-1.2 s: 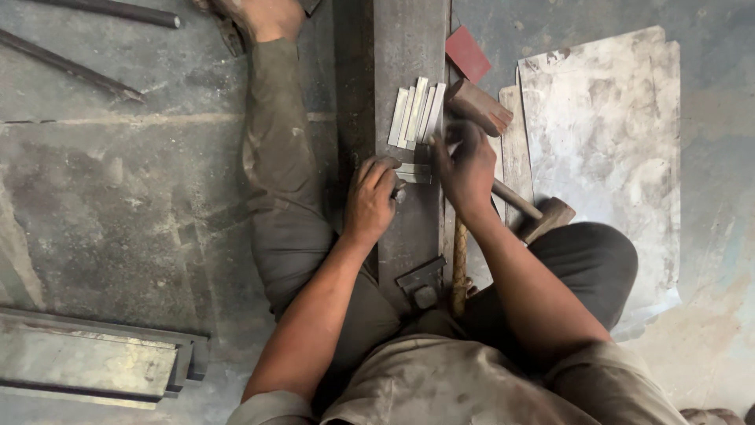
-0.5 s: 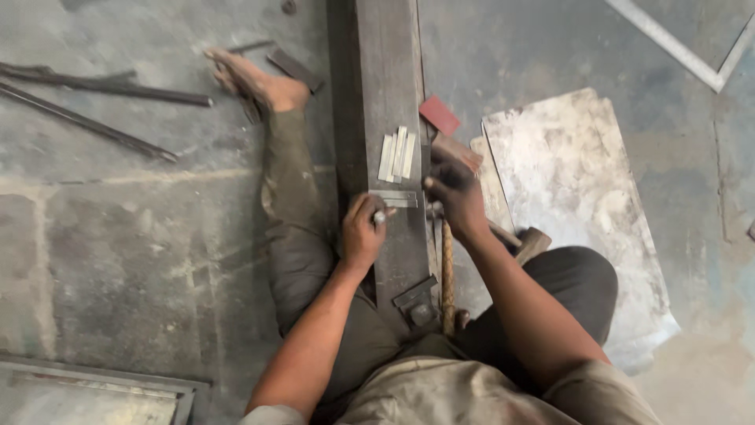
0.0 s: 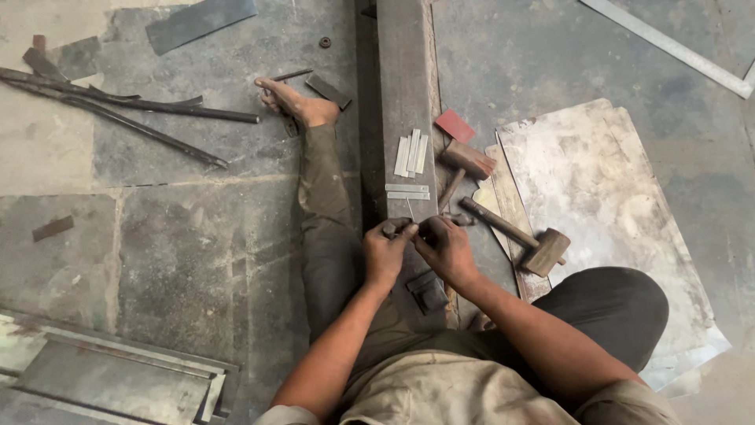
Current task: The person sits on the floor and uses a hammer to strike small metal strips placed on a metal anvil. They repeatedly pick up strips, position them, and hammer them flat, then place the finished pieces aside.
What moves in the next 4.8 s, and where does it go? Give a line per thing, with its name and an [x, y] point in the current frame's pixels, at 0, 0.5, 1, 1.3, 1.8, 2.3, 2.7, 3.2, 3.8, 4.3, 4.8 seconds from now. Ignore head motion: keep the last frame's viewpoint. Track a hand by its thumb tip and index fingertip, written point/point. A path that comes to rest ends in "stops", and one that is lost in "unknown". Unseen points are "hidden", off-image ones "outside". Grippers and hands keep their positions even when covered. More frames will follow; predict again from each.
small metal strip: [409, 210] [415, 228] [414, 233] [409, 233] [410, 235] [404, 221] [410, 220] [417, 222] [420, 221] stops
dark steel punch: [392, 229] [401, 237] [401, 234] [374, 233] [366, 223] [369, 216] [381, 211] [407, 208] [412, 205] stops
ball-peen hammer: [458, 222] [458, 222] [458, 222] [458, 222] [458, 222] [458, 222] [458, 222] [455, 254] [465, 248] [493, 255] [509, 254]
left hand: [415, 227]/[410, 223] [405, 241]/[407, 226] [405, 241]/[407, 227] [369, 212]/[382, 222] [369, 223]/[372, 220] [379, 219]/[376, 214] [393, 213]/[390, 207] [418, 218]/[412, 207] [421, 215]/[416, 204] stops
right hand: [416, 238]/[424, 231] [426, 282]/[419, 261] [426, 287]/[418, 274] [458, 244]/[460, 236] [434, 252]/[434, 234] [424, 233]/[428, 223] [443, 226]/[451, 215] [448, 296]/[445, 271] [457, 262]/[463, 250] [491, 264]/[504, 227] [513, 270]/[515, 247]

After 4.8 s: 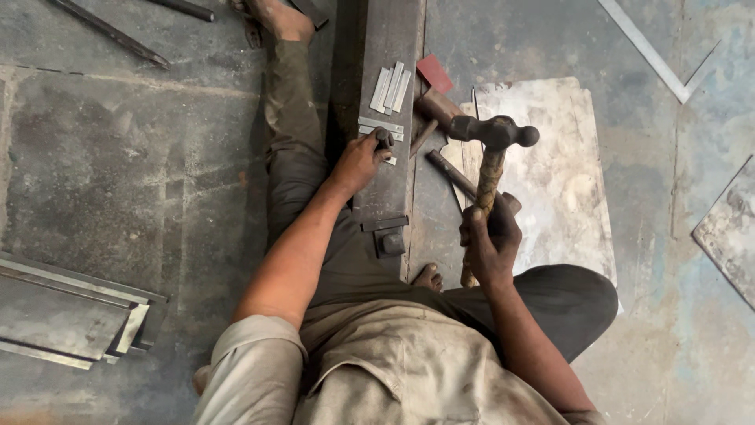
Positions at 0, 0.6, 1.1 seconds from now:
ball-peen hammer: [488, 183] [607, 247] hidden
right hand: [477, 212]/[481, 191] [751, 312]/[704, 274] unknown

